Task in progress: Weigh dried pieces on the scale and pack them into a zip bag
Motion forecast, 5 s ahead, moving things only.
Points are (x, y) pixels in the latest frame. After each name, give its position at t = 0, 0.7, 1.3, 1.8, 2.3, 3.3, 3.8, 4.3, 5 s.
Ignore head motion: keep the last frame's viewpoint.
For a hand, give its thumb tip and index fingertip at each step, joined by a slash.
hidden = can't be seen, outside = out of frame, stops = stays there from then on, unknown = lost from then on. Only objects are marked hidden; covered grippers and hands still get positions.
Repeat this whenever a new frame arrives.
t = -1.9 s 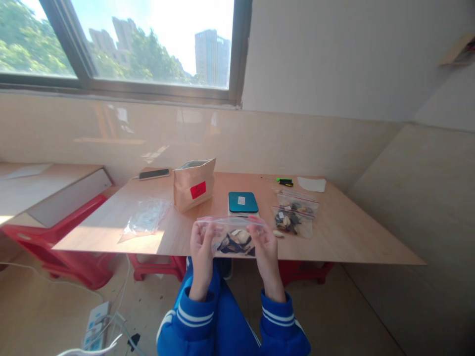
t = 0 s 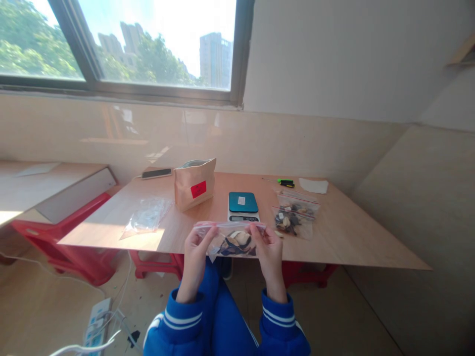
clear zip bag of dried pieces: (234, 240) (235, 240) (233, 241) (232, 242) (232, 242) (230, 243) (230, 243) (232, 243) (238, 251)
left hand: (215, 228)/(214, 226) (215, 228)/(214, 228) (217, 229)/(218, 227) (218, 230)/(219, 228) (220, 232)/(221, 229) (225, 234)/(225, 234) (227, 234)/(227, 233) (230, 233)/(231, 234) (211, 220)/(224, 239)
right hand: (252, 226)/(249, 225) (256, 225)/(252, 228) (244, 229)/(241, 228) (245, 229)/(242, 229) (241, 233)/(238, 229) (235, 235)/(234, 233) (233, 235)/(232, 232) (233, 232)/(232, 234) (267, 228)/(252, 242)

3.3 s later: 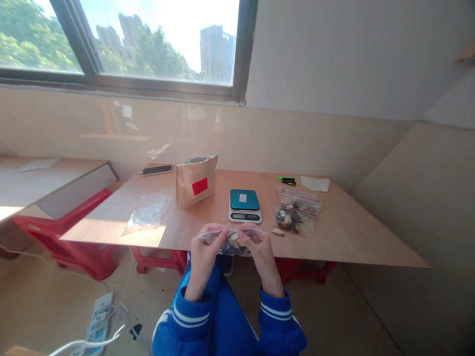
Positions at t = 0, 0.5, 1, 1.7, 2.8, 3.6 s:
clear zip bag of dried pieces: (232, 240) (232, 240) (234, 240) (239, 248) (302, 220) (302, 220)
pale dried slice: (278, 231) (278, 231) (278, 231) (278, 231) (275, 231) (247, 199)
left hand: (228, 231)/(227, 231) (230, 231)/(229, 230) (233, 230)/(233, 231) (213, 217)/(226, 236) (198, 221)/(211, 231) (175, 185)/(176, 182)
right hand: (238, 233)/(237, 230) (235, 233)/(234, 229) (236, 229)/(235, 231) (270, 225)/(254, 240) (280, 228)/(277, 226) (265, 231)/(259, 221)

